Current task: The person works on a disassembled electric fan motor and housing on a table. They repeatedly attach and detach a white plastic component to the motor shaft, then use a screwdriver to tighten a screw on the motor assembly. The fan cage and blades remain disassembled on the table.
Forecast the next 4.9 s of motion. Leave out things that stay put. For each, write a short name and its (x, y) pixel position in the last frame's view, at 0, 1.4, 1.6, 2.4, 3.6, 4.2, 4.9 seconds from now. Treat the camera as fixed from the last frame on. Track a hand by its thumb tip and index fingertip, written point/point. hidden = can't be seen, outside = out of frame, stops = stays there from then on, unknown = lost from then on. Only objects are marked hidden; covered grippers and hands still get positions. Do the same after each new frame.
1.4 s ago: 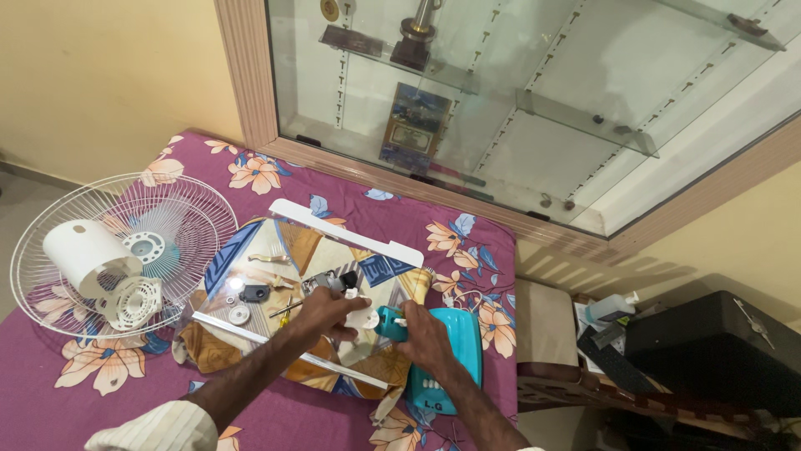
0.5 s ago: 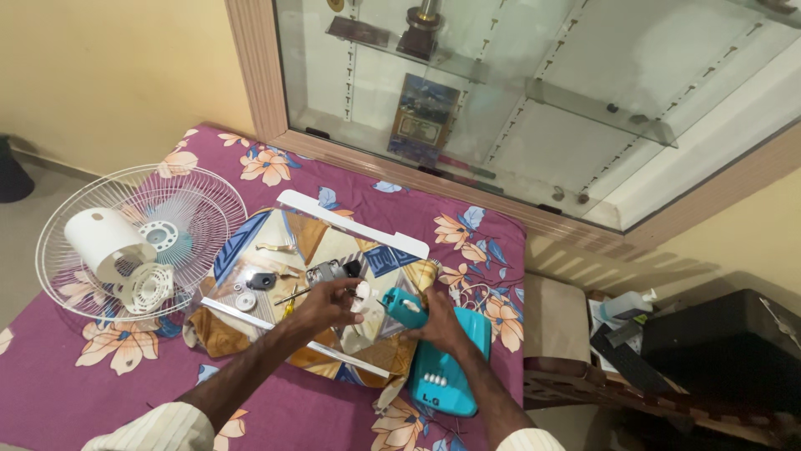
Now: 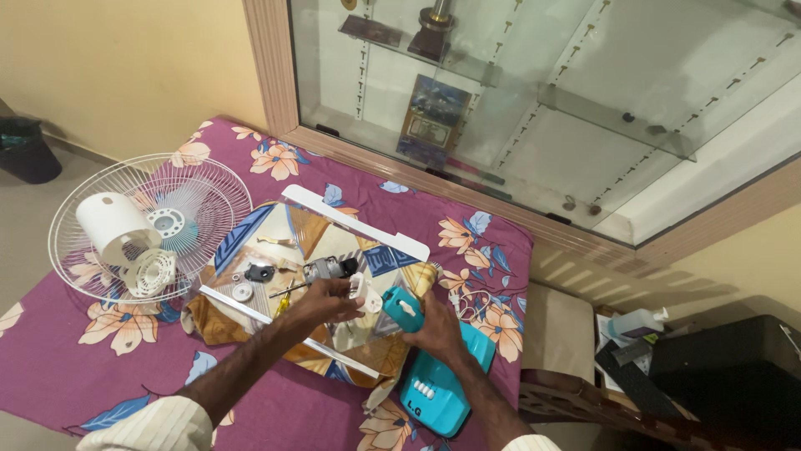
teal fan base with stand: (442, 368) (459, 394) (459, 397) (458, 386) (454, 374) (442, 386) (448, 392)
white plastic neck joint: (365, 296) (370, 293) (372, 297) (372, 297) (379, 290) (386, 288) (397, 296)
left hand: (361, 301)/(358, 291) (373, 301)/(373, 292) (367, 304)/(369, 299) (353, 306)/(357, 291) (370, 303)/(368, 289) (376, 298)/(372, 295) (386, 311)/(376, 289)
right hand: (405, 337)/(418, 301) (419, 349)/(425, 300) (420, 350)/(434, 304) (420, 345)/(433, 301) (418, 338)/(436, 302) (411, 351)/(426, 306) (429, 364)/(431, 310)

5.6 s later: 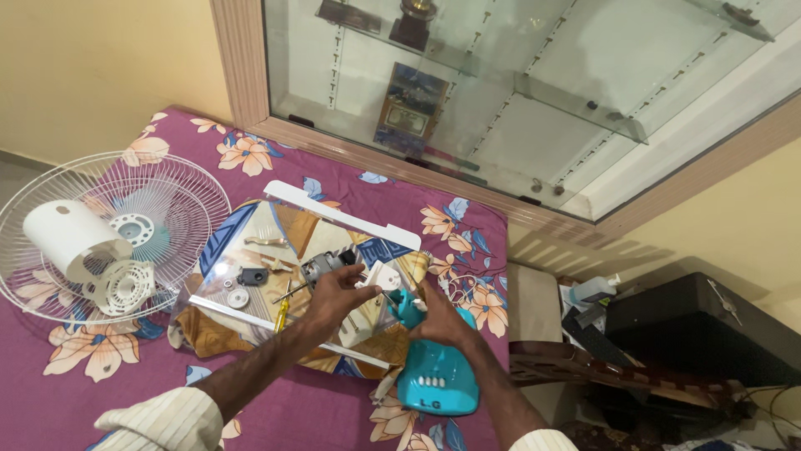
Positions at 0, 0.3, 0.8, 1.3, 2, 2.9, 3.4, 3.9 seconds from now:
teal fan base with stand: (436, 358) (443, 344) (451, 347) (446, 352) (452, 354) (444, 361) (449, 364) (446, 371)
white plastic neck joint: (383, 278) (376, 276) (371, 279) (358, 264) (352, 272) (366, 284) (364, 278) (359, 274)
left hand: (376, 290)/(362, 268) (370, 293)/(359, 273) (368, 296)/(356, 275) (359, 274)/(346, 260) (373, 276)/(356, 259) (369, 303)/(368, 270) (372, 296)/(362, 270) (370, 282)/(357, 267)
right hand: (411, 335)/(413, 289) (408, 325)/(420, 286) (401, 316)/(421, 276) (391, 320)/(412, 286) (396, 322)/(414, 288) (398, 324)/(422, 272) (407, 330)/(423, 281) (401, 341)/(420, 295)

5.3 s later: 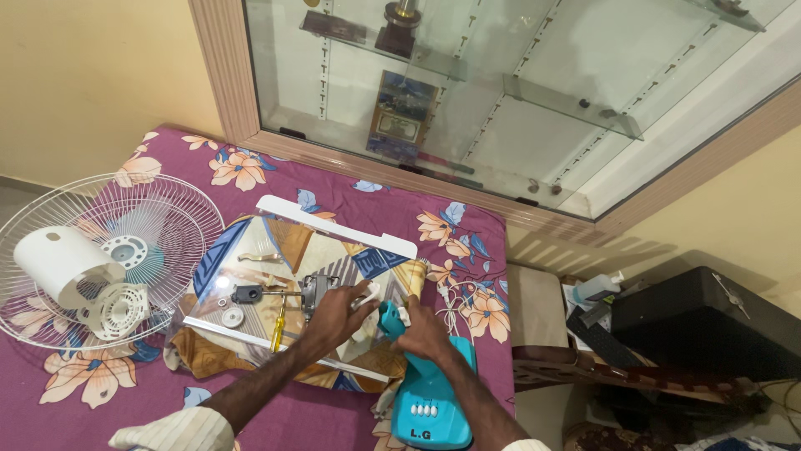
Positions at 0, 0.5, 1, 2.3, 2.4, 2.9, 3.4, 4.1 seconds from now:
teal fan base with stand: (429, 385) (428, 381) (431, 381) (431, 381) (432, 379) (430, 379) (431, 381) (439, 369)
white plastic neck joint: (368, 294) (364, 293) (370, 303) (364, 303) (364, 300) (361, 305) stops
left hand: (376, 305)/(367, 282) (375, 298)/(365, 280) (373, 320)/(366, 288) (374, 321)/(365, 294) (373, 320)/(364, 293) (367, 320)/(358, 295) (364, 324)/(358, 294) (361, 326)/(364, 296)

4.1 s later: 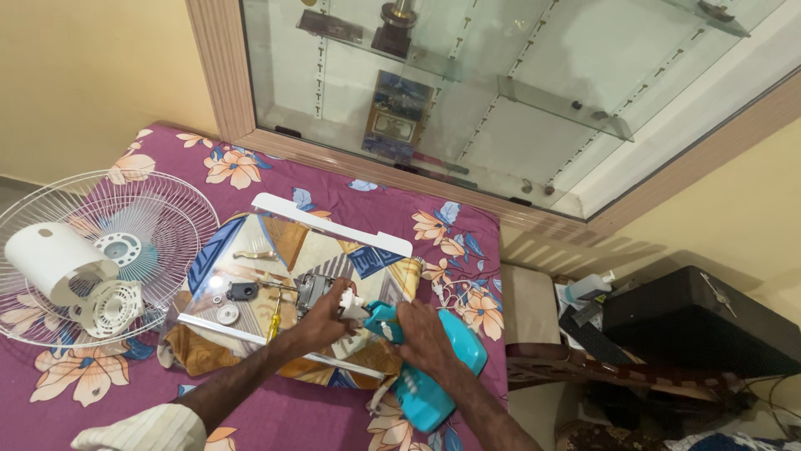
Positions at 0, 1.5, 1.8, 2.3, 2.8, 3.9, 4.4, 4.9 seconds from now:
teal fan base with stand: (433, 367) (441, 349) (441, 350) (445, 341) (439, 339) (444, 331) stops
white plastic neck joint: (353, 307) (350, 328) (346, 330) (346, 343) (342, 331) (346, 321) (365, 313) (351, 313)
left hand: (356, 324)/(359, 295) (341, 343)/(357, 325) (352, 339)/(359, 321) (346, 351)/(353, 328) (344, 336)/(349, 314) (371, 332)/(355, 314) (382, 330)/(372, 311) (355, 327)/(357, 318)
right hand: (387, 345)/(397, 314) (402, 346)/(402, 344) (396, 353)/(402, 350) (393, 352)/(398, 351) (386, 339)/(390, 341) (396, 336)/(408, 321) (405, 331)/(420, 307) (395, 334)/(399, 309)

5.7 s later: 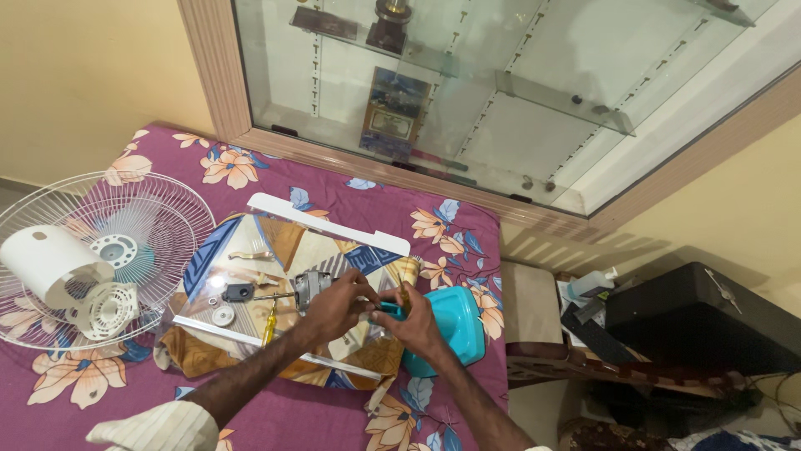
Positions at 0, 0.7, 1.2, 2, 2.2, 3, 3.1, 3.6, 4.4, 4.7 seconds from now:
teal fan base with stand: (446, 326) (443, 327) (443, 326) (441, 324) (443, 324) (437, 310) (438, 312) (441, 334) (457, 318) (457, 318)
white plastic neck joint: (354, 308) (359, 304) (357, 310) (360, 313) (361, 313) (354, 309) (349, 307) (349, 310) (339, 301) (338, 300)
left hand: (372, 311)/(373, 304) (358, 316)/(365, 283) (359, 321)/(359, 303) (355, 334)/(367, 295) (374, 332)/(370, 297) (368, 325)/(356, 299) (362, 328)/(355, 294) (359, 323)/(351, 297) (350, 313)/(350, 294) (350, 311)/(349, 294)
right hand: (376, 316)/(398, 306) (385, 308)/(403, 301) (384, 312)/(400, 300) (380, 312)/(398, 296) (382, 309)/(400, 297) (411, 317)/(408, 292) (407, 320)/(403, 292) (401, 339)/(402, 306) (404, 330)/(405, 295) (406, 331)/(405, 296)

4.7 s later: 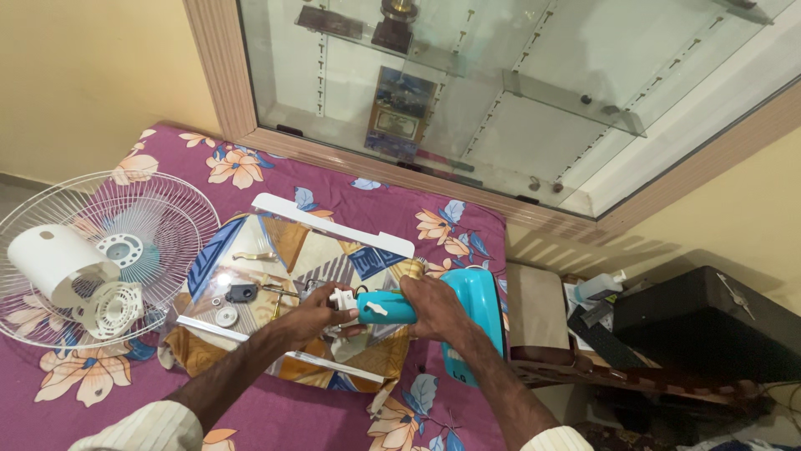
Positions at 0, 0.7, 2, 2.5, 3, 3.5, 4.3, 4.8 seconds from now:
teal fan base with stand: (462, 321) (462, 319) (450, 337) (451, 342) (446, 348) (442, 347) stops
metal fan motor with shaft: (314, 293) (314, 293) (314, 293) (314, 293) hidden hidden (326, 321) (324, 330)
left hand: (355, 312)/(354, 295) (347, 317)/(348, 297) (349, 295)/(342, 281) (359, 298)/(354, 285) (351, 317)/(352, 288) (338, 323)/(346, 291) (342, 307)/(346, 279) (347, 285)/(343, 287)

